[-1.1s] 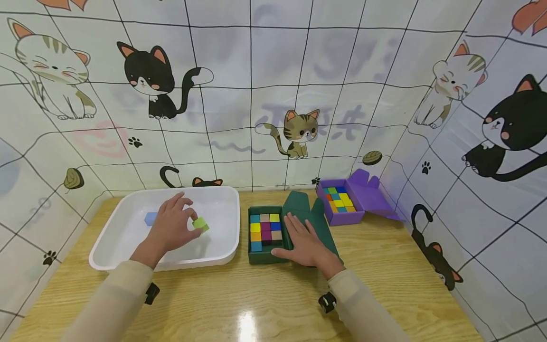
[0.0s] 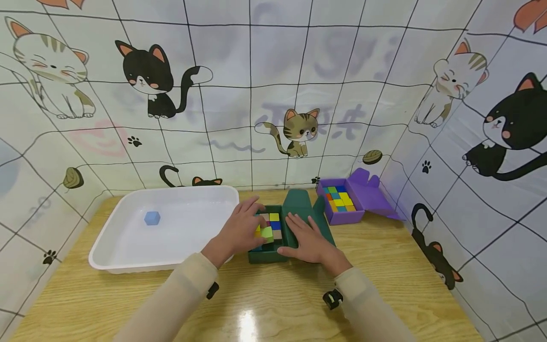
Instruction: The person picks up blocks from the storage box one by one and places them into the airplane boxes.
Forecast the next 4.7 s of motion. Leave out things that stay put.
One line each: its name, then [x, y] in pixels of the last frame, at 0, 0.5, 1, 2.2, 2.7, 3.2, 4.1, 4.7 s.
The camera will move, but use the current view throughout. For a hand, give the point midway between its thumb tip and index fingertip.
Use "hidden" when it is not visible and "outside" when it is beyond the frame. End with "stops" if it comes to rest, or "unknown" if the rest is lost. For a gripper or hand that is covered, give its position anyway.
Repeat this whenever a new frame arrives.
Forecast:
light green block: [267, 233] [268, 241] stops
left hand: [269, 235] [271, 243] [269, 246] [268, 245] [248, 226] [197, 224] [154, 220] [152, 221]

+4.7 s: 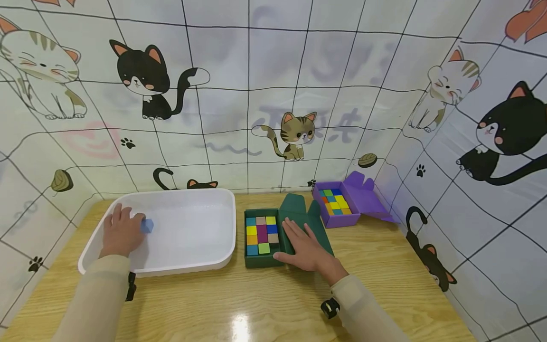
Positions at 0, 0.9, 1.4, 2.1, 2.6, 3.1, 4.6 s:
light blue block: [147, 225] [155, 230] [176, 226] [213, 222] [239, 221] [263, 229] [273, 246]
left hand: [145, 225] [158, 231] [179, 228] [217, 225] [242, 224] [266, 230] [276, 248]

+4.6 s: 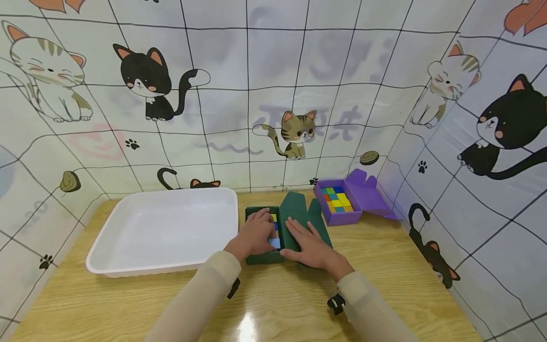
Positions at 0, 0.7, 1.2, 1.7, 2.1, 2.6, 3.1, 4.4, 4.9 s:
dark green cardboard box: [283, 233] [283, 233] [283, 233] [283, 233] [283, 233] [285, 234] [285, 239] hidden [289, 251]
left hand: [277, 246] [276, 245] [275, 247] [254, 228] [177, 236] [134, 232] [133, 237] stops

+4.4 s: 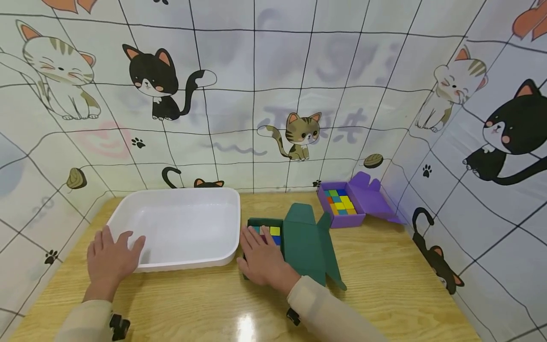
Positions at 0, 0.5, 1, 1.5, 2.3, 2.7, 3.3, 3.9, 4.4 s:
dark green cardboard box: hidden [292, 253] [298, 254] [316, 253] [334, 253] [354, 250] [360, 250] [367, 257] [377, 248]

